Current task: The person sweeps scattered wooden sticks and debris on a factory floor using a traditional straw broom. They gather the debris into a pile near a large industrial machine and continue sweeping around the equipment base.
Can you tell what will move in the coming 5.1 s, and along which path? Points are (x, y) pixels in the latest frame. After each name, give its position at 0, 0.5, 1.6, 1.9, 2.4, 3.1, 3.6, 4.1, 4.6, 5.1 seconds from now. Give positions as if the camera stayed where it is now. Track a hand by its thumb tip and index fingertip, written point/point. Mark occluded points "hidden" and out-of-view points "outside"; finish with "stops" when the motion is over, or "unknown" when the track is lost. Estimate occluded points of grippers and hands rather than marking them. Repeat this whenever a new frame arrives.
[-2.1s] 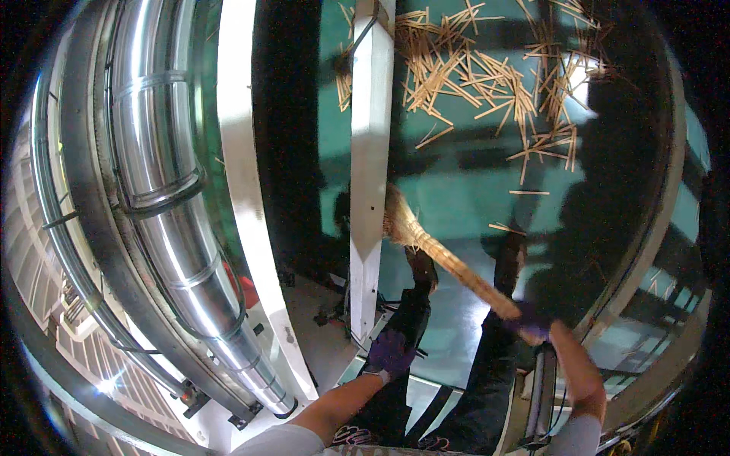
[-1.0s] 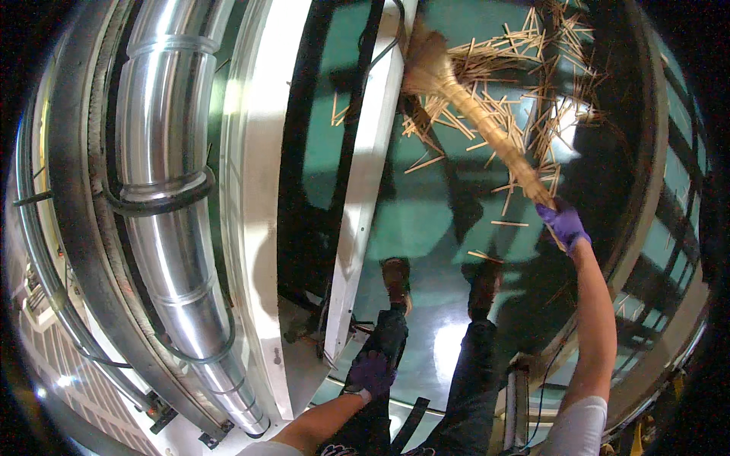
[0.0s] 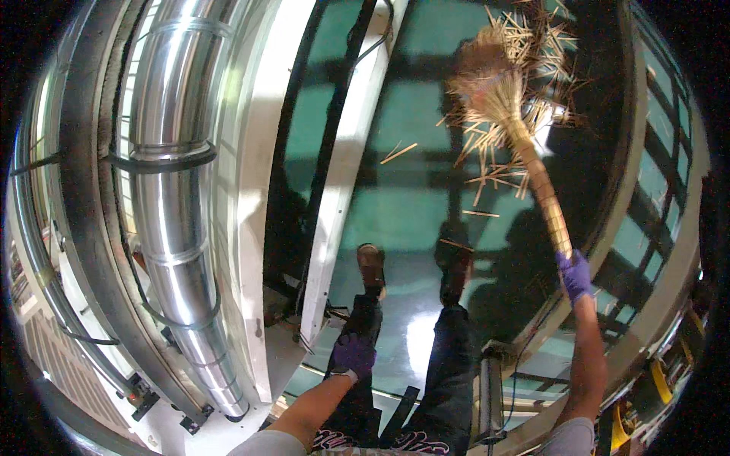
straw broom: (522, 142) (489, 182) (469, 298) (571, 105) (529, 368) (626, 294) (578, 358) (606, 321) (615, 285) (605, 322)
pile of thin wooden sticks: (519, 85) (546, 86) (546, 86) (552, 45) (541, 38) stops
left hand: (373, 350)/(365, 338) (383, 351)/(376, 340) (353, 293)/(346, 284) (357, 279)/(350, 272) (364, 265)/(359, 257) (483, 280)/(482, 269) (446, 276)/(448, 258) (439, 298)/(437, 280) (447, 292)/(447, 275) (419, 249)/(418, 244)
right hand: (564, 254)/(563, 254) (551, 264)/(563, 263) (453, 314)/(442, 316) (548, 143)/(532, 152) (484, 403)/(482, 402) (555, 401)/(556, 395) (574, 358)/(569, 358) (581, 349)/(573, 352) (599, 291)/(596, 289) (576, 337)/(573, 339)

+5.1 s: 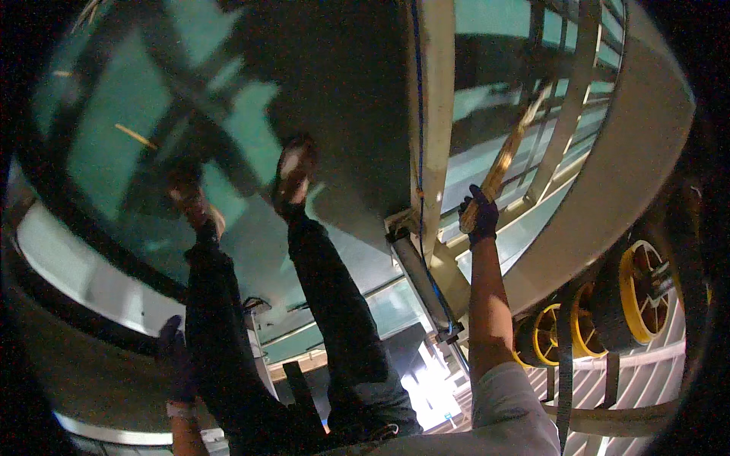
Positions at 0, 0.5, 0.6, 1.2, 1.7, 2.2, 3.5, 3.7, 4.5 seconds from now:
straw broom: (511, 146) (529, 138) (528, 90) outside hidden outside hidden (402, 401) hidden
left hand: (182, 332)/(180, 321) (159, 265)/(160, 259) (162, 273)/(162, 266) (189, 273)/(180, 255) (189, 329)/(179, 316) (147, 389)/(138, 369) (119, 433)/(112, 412) (115, 417)/(105, 394) unknown
right hand: (474, 189)/(473, 188) (506, 134)/(504, 135) (501, 91)/(499, 100) (484, 40)/(483, 42) (510, 45)/(494, 60) (347, 444)/(376, 396) outside outside/(383, 447) unknown

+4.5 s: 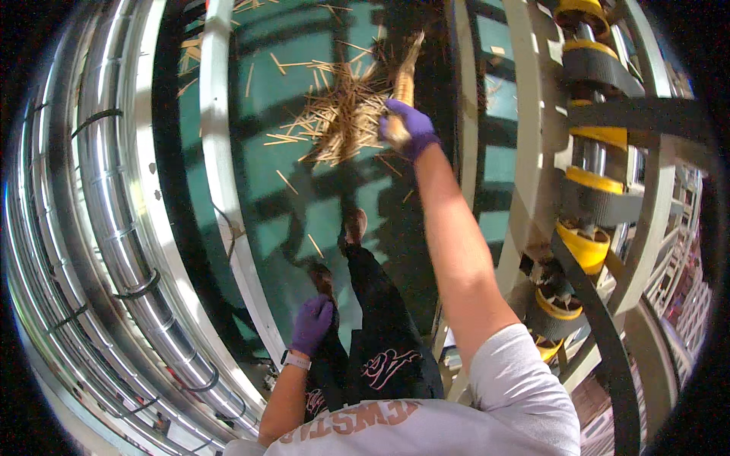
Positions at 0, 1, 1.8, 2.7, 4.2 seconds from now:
straw broom: (405, 80) (349, 173) (285, 210) (194, 158) (345, 242)
pile of thin wooden sticks: (346, 112) (381, 70) stops
left hand: (330, 306)/(328, 301) (312, 308)/(310, 304) (272, 277)/(262, 263) (256, 264)/(245, 261) (360, 298)/(346, 284)
right hand: (389, 99)/(388, 106) (416, 231)/(417, 223) (354, 219)/(358, 213) (227, 164)/(228, 153) (419, 276)/(428, 257)

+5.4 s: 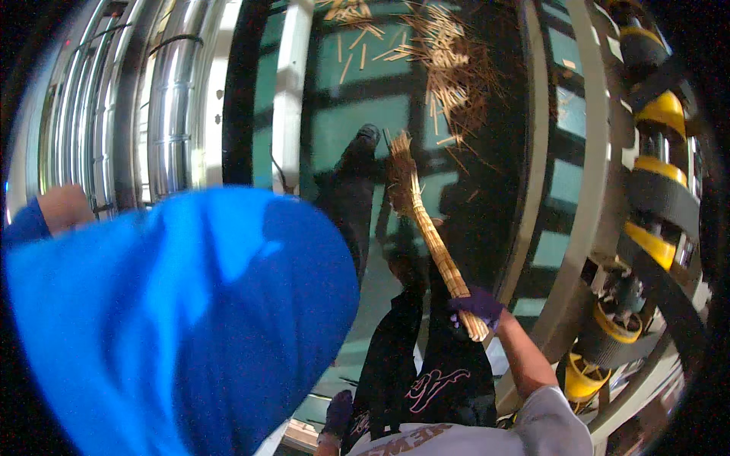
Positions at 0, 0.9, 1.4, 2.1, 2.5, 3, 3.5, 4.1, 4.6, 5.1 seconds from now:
straw broom: (427, 228) (340, 146) (358, 65) (325, 73) (279, 74) (277, 41) (350, 53) (361, 38) (317, 50) (386, 31)
right hand: (453, 305)/(454, 307) (381, 159)/(394, 156) (405, 111)/(408, 114) (387, 84)/(397, 85) (335, 83)/(340, 84) (302, 60)/(303, 59) (388, 97)/(394, 92) (392, 82)/(397, 85) (354, 62)/(362, 64) (416, 76)/(424, 82)

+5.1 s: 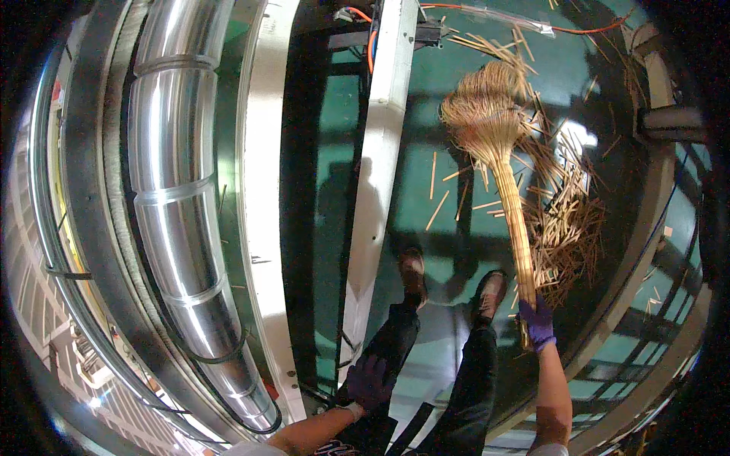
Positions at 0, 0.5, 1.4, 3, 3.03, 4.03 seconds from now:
straw broom: (505, 182) (347, 209) (497, 217) (524, 374) (533, 365) (614, 373)
left hand: (393, 377)/(382, 361) (388, 372)/(376, 356) (398, 378)/(389, 365) (427, 344)/(425, 326) (422, 341)/(420, 323) (408, 310)/(410, 293)
right hand: (521, 305)/(526, 299) (420, 247)/(428, 240) (520, 354)/(523, 346) (513, 379)/(507, 383) (519, 368)/(512, 373) outside

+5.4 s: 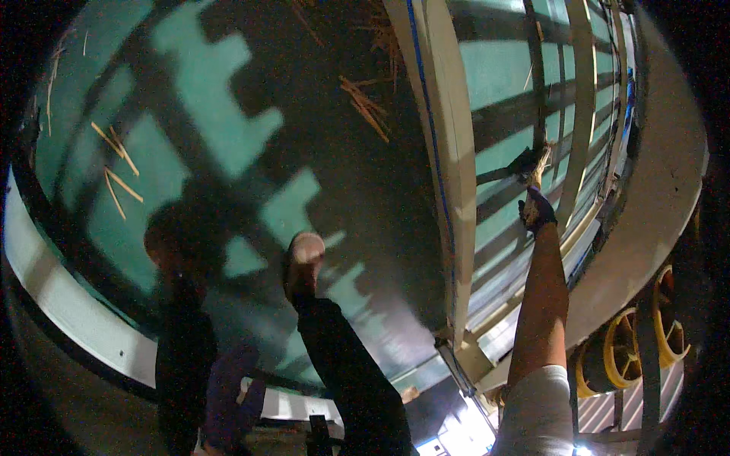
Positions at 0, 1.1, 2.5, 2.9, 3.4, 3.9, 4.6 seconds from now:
straw broom: (537, 177) (489, 137) (354, 262) (368, 223) (330, 192) (171, 119) (62, 134)
left hand: (265, 383)/(255, 358) (284, 345)/(279, 332) (263, 271)/(269, 245) (301, 234)/(296, 224) (255, 260)/(245, 250) (235, 304)/(229, 294) (195, 418)/(192, 399)
right hand: (524, 185)/(520, 185) (517, 298)/(517, 280) (299, 243)/(286, 242) (339, 207)/(328, 208) (272, 211)/(277, 216) (178, 252)/(203, 242) (120, 307)/(149, 291)

